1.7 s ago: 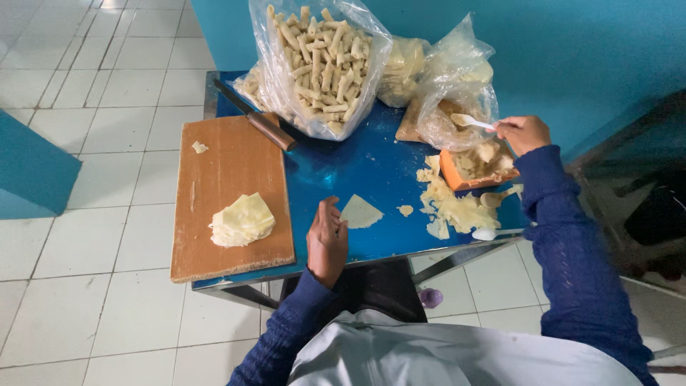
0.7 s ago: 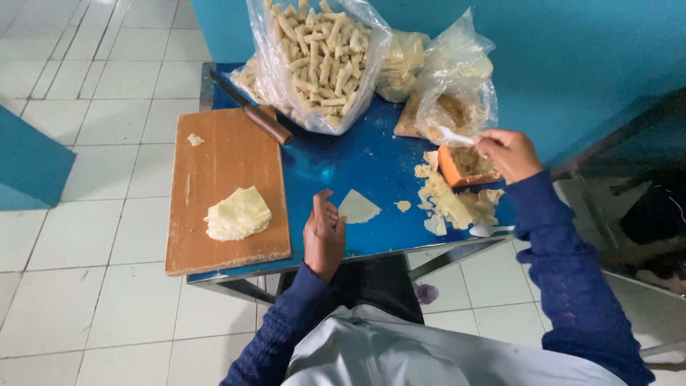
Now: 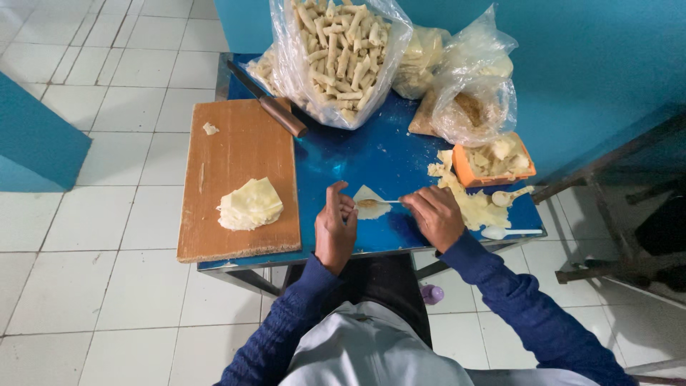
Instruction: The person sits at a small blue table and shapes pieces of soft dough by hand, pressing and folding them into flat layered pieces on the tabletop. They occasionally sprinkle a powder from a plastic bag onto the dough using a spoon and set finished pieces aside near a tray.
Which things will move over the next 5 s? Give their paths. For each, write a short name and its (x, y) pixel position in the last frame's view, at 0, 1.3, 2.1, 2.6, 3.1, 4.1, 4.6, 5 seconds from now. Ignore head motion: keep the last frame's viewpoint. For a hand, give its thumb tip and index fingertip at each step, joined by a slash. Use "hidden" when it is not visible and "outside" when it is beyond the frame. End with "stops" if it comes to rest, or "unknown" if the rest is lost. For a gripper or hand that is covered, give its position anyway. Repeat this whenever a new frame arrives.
white plastic spoon: (384, 202) (474, 115) stops
small dough wrapper with filling: (371, 204) (372, 203) (368, 202) (368, 198) (369, 198) (365, 198) (361, 194) (359, 183)
left hand: (354, 210)/(345, 183) (362, 218)/(361, 191) (366, 221)/(362, 199) (370, 221)/(366, 205) (361, 197)/(363, 197) (360, 197)/(360, 199) (356, 202)/(353, 194) (244, 202)/(219, 184)
right hand: (408, 203)/(405, 201) (393, 211)/(397, 201) (386, 203)/(381, 197) (382, 203)/(383, 198) (377, 201)/(372, 195) (370, 207)/(372, 196) (380, 206)/(365, 188) (388, 190)/(355, 163)

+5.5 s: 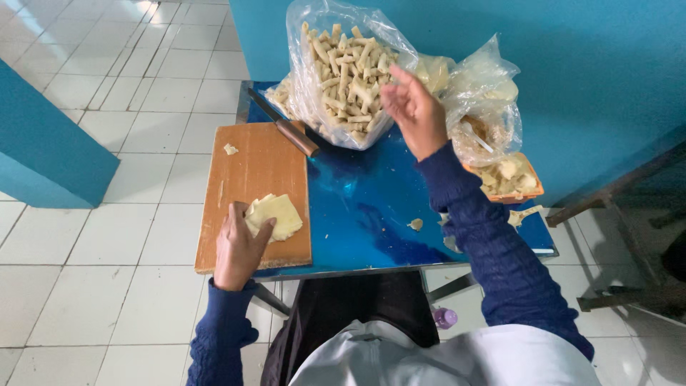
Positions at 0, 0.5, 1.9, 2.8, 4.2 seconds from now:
stack of dough wrappers: (274, 217) (321, 200) (325, 208) (358, 204) (355, 204)
stack of dough wrappers: hidden (298, 199) (281, 196) stops
left hand: (273, 222)/(251, 212) (318, 208)/(307, 189) (305, 222)/(302, 195) (362, 204)/(362, 194) (346, 203)/(344, 197)
right hand: (385, 100)/(394, 69) (328, 219)/(329, 186) (340, 216)/(340, 200) (378, 200)/(375, 203) (405, 164)/(403, 162)

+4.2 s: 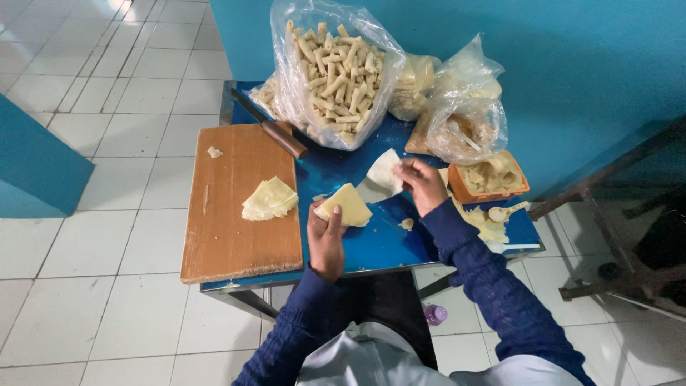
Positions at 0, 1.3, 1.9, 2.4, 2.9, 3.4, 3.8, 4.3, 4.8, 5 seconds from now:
thin dough wrapper: (384, 174) (376, 189) (376, 189) (376, 189) hidden hidden hidden hidden hidden hidden
thin dough wrapper: hidden hidden hidden (396, 173) (373, 193) (371, 188) hidden hidden hidden hidden
thin dough wrapper: hidden hidden hidden hidden hidden hidden (382, 188) (373, 198) (376, 202) (376, 202)
left hand: (336, 205)/(334, 199) (335, 209)/(331, 201) (347, 211)/(339, 203) (330, 208)/(324, 203) (325, 209)/(318, 203) (338, 208)/(330, 203) (335, 208)/(331, 202) (320, 210)/(317, 201) (325, 214)/(320, 199) (328, 212)/(325, 200)
right hand: (394, 164)/(392, 162) (351, 210)/(355, 204) (362, 208)/(363, 209) (403, 165)/(402, 164) (382, 211)/(379, 206) (361, 216)/(365, 200) (389, 182)/(387, 184) (382, 216)/(377, 211) (405, 225)/(408, 213) (419, 228)/(422, 222)

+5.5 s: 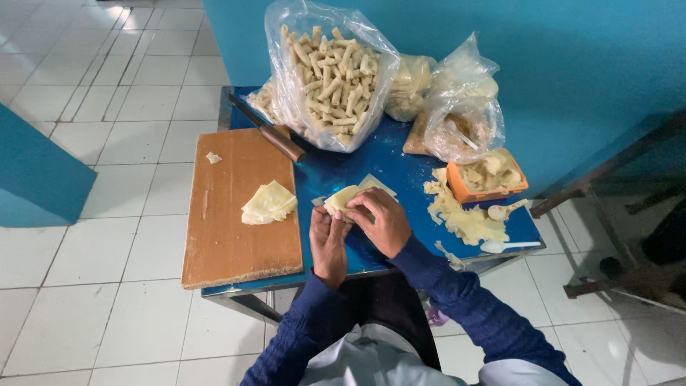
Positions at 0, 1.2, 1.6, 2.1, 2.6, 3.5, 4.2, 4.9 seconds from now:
stack of dough wrappers: (343, 202) (331, 207) (334, 207) (349, 216) (354, 221) (338, 216) (352, 219) (339, 208)
left hand: (338, 212)/(336, 206) (320, 213)/(315, 201) (326, 213)/(324, 207) (344, 213)/(342, 208) (354, 216)/(348, 210) (328, 217)/(322, 206) (349, 218)/(343, 208) (328, 215)/(324, 205)
right hand: (348, 213)/(352, 204) (385, 206)/(384, 200) (384, 228)/(377, 222) (361, 214)/(362, 210) (371, 213)/(367, 217) (402, 207)/(394, 201) (374, 231)/(376, 214) (397, 233)/(392, 224)

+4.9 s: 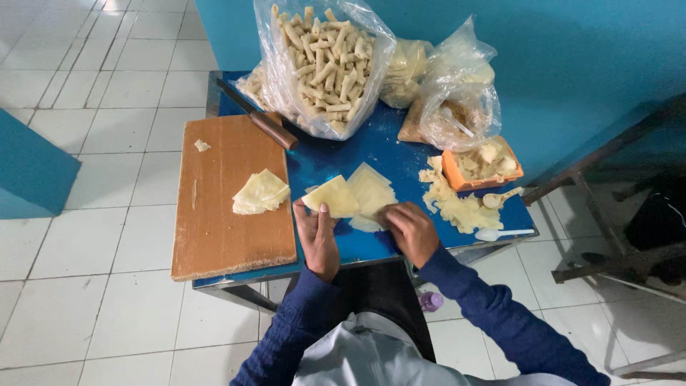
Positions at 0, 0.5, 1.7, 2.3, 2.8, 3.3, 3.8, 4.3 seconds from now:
stack of dough wrappers: (332, 197) (333, 192) (311, 215) (266, 225) (265, 190) stops
thin dough wrapper: hidden hidden (401, 192) (374, 225) (375, 225) (381, 224) stops
left hand: (322, 205)/(317, 195) (322, 206)/(322, 191) (304, 216)/(291, 205) (253, 230)/(234, 209) (250, 192)/(232, 178) (257, 197)/(249, 187) (343, 224)/(343, 220) (341, 225)/(342, 219)
right hand: (391, 222)/(386, 213) (381, 238)/(373, 227) (407, 192)/(404, 190) (385, 245)/(378, 236) (385, 246)/(379, 235) (525, 167)/(505, 152) (531, 174)/(517, 159) (502, 187)/(513, 161)

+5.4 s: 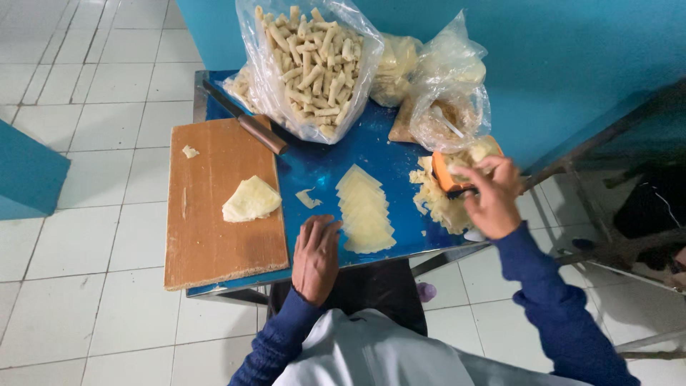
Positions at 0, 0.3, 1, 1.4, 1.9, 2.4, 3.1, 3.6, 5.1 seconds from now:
left hand: (335, 238)/(338, 224) (355, 260)/(354, 231) (363, 258)/(356, 231) (371, 263)/(357, 237) (372, 261)/(357, 231) (364, 240)/(351, 201) (366, 231)/(352, 204) (367, 231)/(352, 204) (362, 225)/(352, 202)
right hand: (472, 196)/(455, 170) (403, 242)/(366, 218) (394, 238)/(366, 219) (396, 224)/(364, 204) (401, 204)/(377, 186) (394, 207)/(367, 186) (397, 189)/(359, 180) (381, 186)/(354, 172) (405, 186)/(388, 188)

